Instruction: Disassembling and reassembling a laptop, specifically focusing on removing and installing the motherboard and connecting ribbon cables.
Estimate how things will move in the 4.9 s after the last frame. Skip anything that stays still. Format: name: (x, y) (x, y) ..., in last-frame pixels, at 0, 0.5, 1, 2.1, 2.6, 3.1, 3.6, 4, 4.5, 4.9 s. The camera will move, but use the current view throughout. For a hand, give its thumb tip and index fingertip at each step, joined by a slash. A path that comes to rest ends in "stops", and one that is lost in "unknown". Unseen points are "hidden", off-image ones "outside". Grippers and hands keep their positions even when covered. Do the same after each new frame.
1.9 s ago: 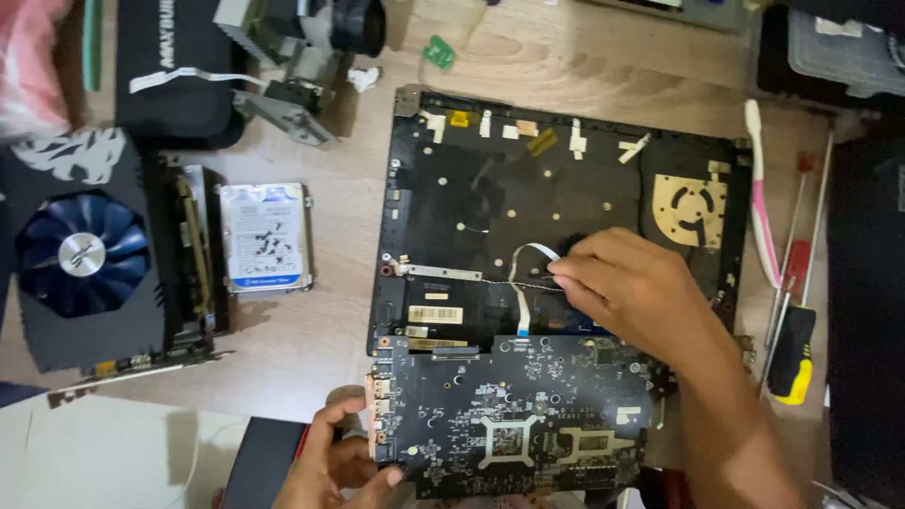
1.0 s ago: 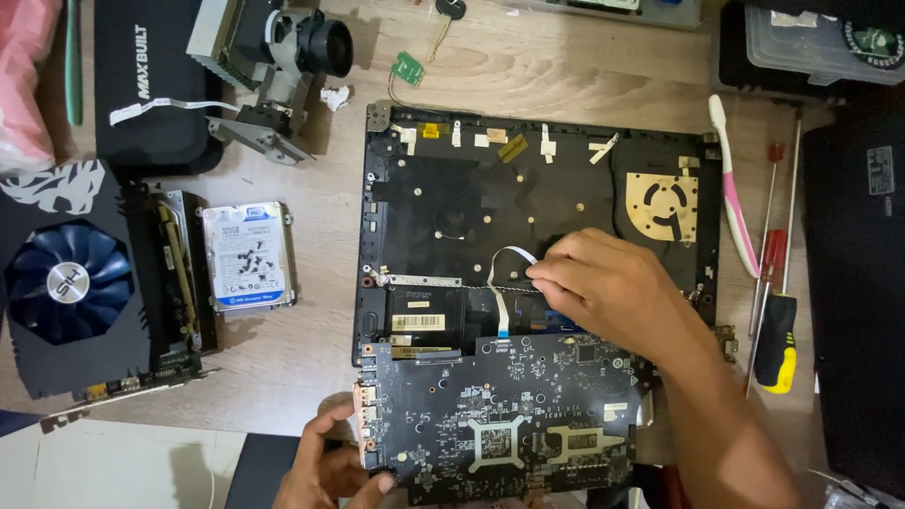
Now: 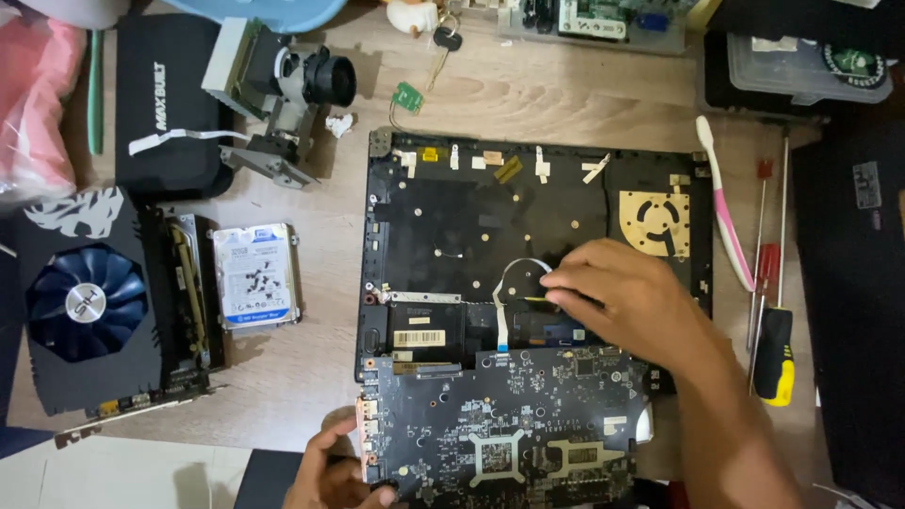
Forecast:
black laptop motherboard: (501, 424) (499, 424) (488, 426) (499, 449) (507, 460) (516, 456) (559, 429) (571, 319) (566, 213) (523, 197)
white ribbon cable: (499, 287) (510, 286) (492, 286) (492, 286) (492, 286) (492, 286) (492, 286) (492, 286) (492, 288) (485, 322)
left hand: (394, 482)/(355, 422) (389, 489)/(352, 421) (390, 483)/(351, 421) outside/(349, 454) outside/(363, 492) outside/(341, 478) (382, 361)/(393, 360) (496, 245)/(504, 237) (494, 318)/(488, 268) (492, 331)/(508, 302)
right hand: (552, 298)/(546, 284) (579, 280)/(578, 274) (720, 408)/(719, 363) (623, 481)/(639, 448) (635, 485)/(655, 443) outside/(643, 461) (706, 474)/(718, 414) (745, 355)/(725, 321) (754, 205)/(763, 255) (649, 137)/(711, 199)

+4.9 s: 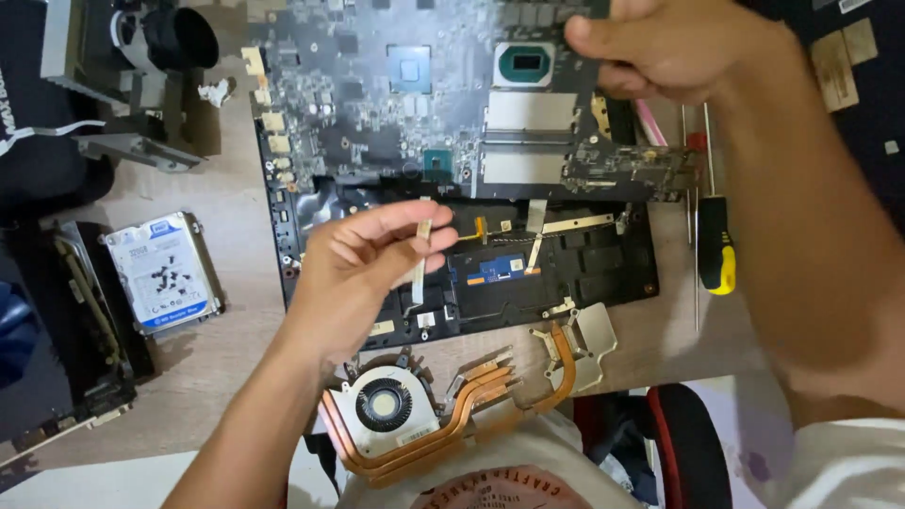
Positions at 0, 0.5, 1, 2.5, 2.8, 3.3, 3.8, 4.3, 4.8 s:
black laptop motherboard: (445, 99) (442, 102) (440, 117) stops
white ribbon cable: (423, 243) (466, 249) (487, 240) (498, 245) (475, 229) (465, 236) (472, 245) (470, 241) (407, 249)
copper heatsink with fan: (455, 399) (455, 399) (455, 399) (455, 399) (455, 399) (455, 399) (455, 399) (457, 459) (687, 268)
left hand: (426, 244)/(439, 210) (470, 256)/(481, 227) (495, 240)/(498, 212) (488, 242)/(508, 241) (486, 249)/(487, 252) (500, 296)/(489, 289) (498, 294)/(496, 287) (481, 279)/(490, 264) (415, 286)/(422, 283)
right hand: (569, 24)/(641, 85) (543, 62)/(559, 80) (510, 276)/(506, 280) (528, 275)/(522, 279) (526, 270)/(518, 272) (529, 271)/(521, 270) (544, 441)/(538, 414) (535, 467)/(553, 477) (848, 393)/(832, 384)

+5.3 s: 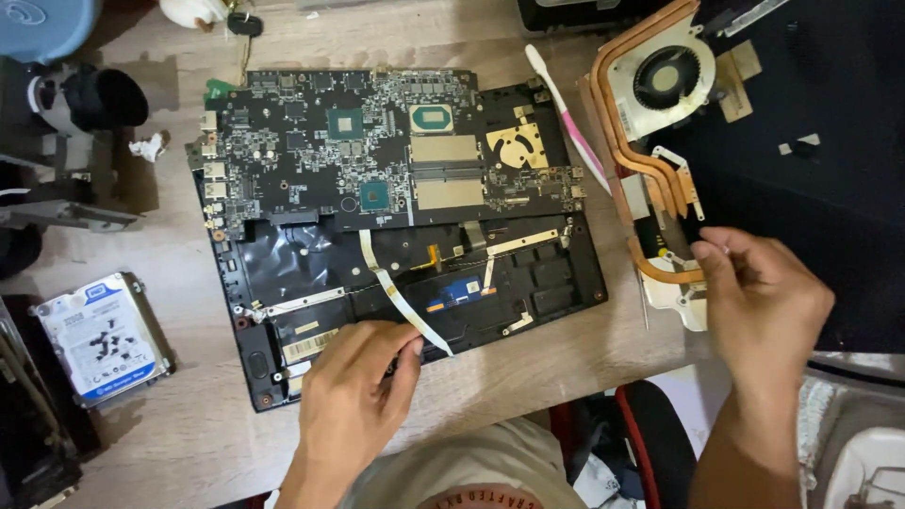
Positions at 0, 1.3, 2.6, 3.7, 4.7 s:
white ribbon cable: (396, 297) (389, 301) (387, 303) (405, 269) (403, 272)
copper heatsink with fan: (662, 156) (630, 172) (623, 163) stops
left hand: (415, 343)/(418, 334) (429, 345)/(417, 329) (431, 347)/(423, 333) (454, 343)/(440, 312) (453, 341)/(440, 312)
right hand: (699, 244)/(706, 234) (666, 253)/(674, 235) (531, 337)/(526, 305) (460, 292)/(463, 305) (463, 294)/(454, 293)

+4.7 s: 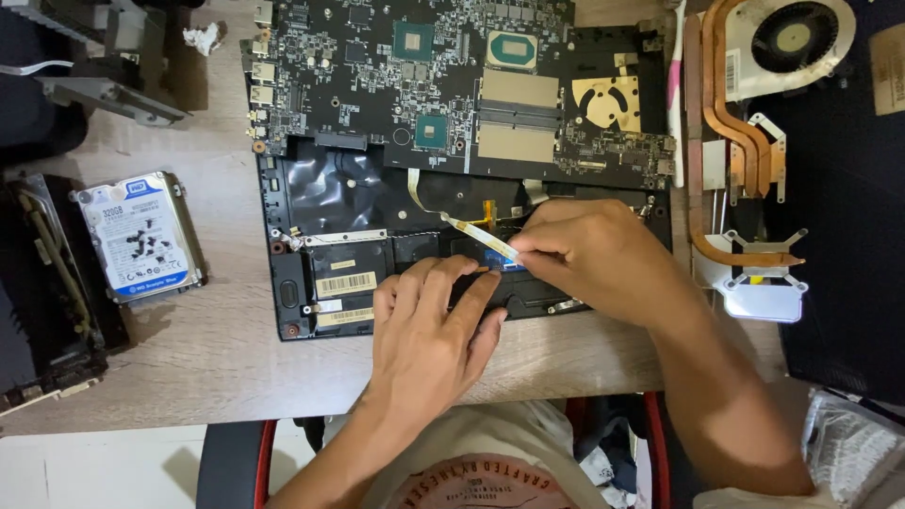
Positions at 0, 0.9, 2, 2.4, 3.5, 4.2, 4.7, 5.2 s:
right hand: (518, 259)/(508, 255) (521, 255)/(517, 266) (523, 253)/(523, 268) (521, 253)/(522, 266) (520, 259)/(513, 258) stops

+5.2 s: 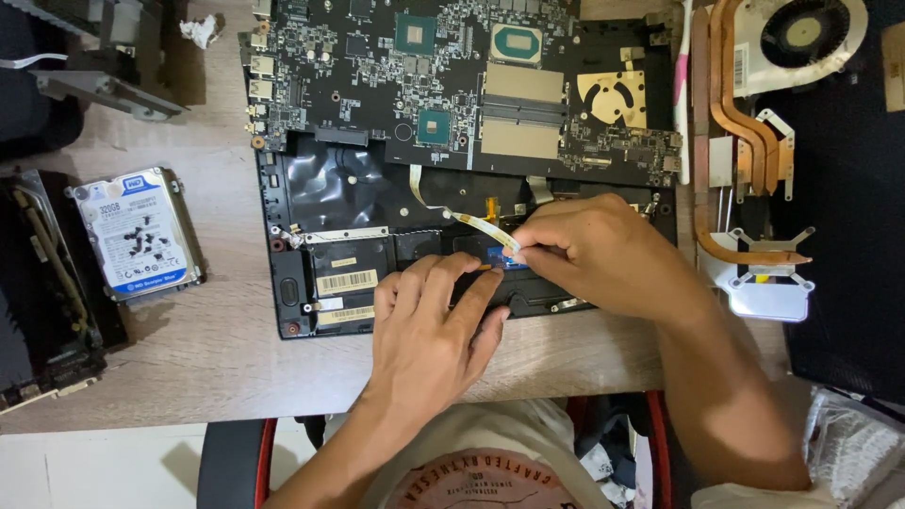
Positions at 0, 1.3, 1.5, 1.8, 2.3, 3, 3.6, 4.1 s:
left hand: (502, 306)/(493, 269) (503, 305)/(494, 268) (503, 304)/(494, 270) (504, 306)/(494, 268) (503, 305)/(493, 267) (502, 307)/(494, 271) (505, 272)/(503, 269) (505, 261)/(498, 262)
right hand: (519, 250)/(517, 260) (519, 250)/(523, 261) (521, 251)/(518, 256) (524, 254)/(513, 258) (519, 248)/(528, 265) (525, 247)/(515, 257) (525, 260)/(506, 204) (523, 248)/(519, 262)

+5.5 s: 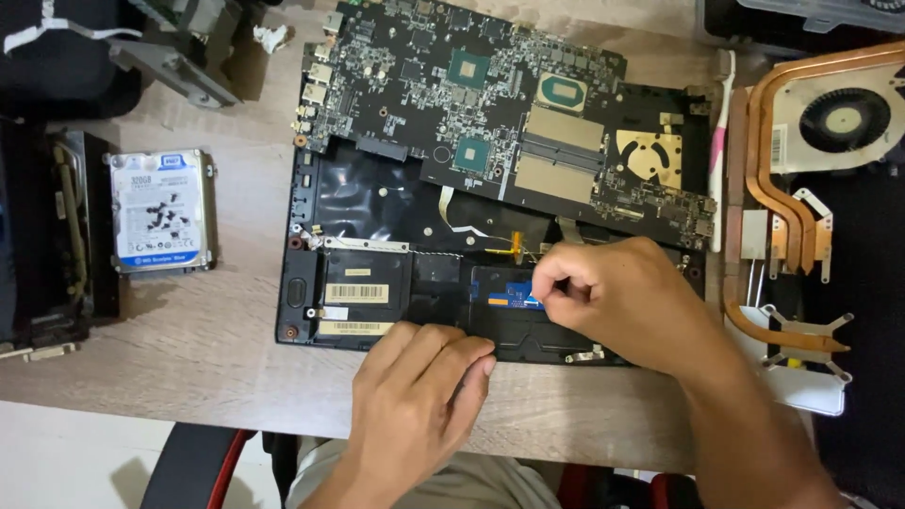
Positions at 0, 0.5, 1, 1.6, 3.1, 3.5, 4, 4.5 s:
white ribbon cable: (478, 232) (481, 233) (480, 238) (486, 243) stops
left hand: (487, 354)/(489, 344) (486, 351)/(488, 342) (486, 351)/(487, 342) (495, 351)/(497, 341) (526, 361)/(522, 320) (525, 362)/(529, 317) stops
right hand: (555, 294)/(544, 308) (564, 290)/(548, 300) (557, 291)/(554, 311) (557, 293)/(552, 310) (549, 298)/(543, 305) (554, 298)/(538, 297) (549, 302)/(536, 291) (565, 270)/(547, 268)

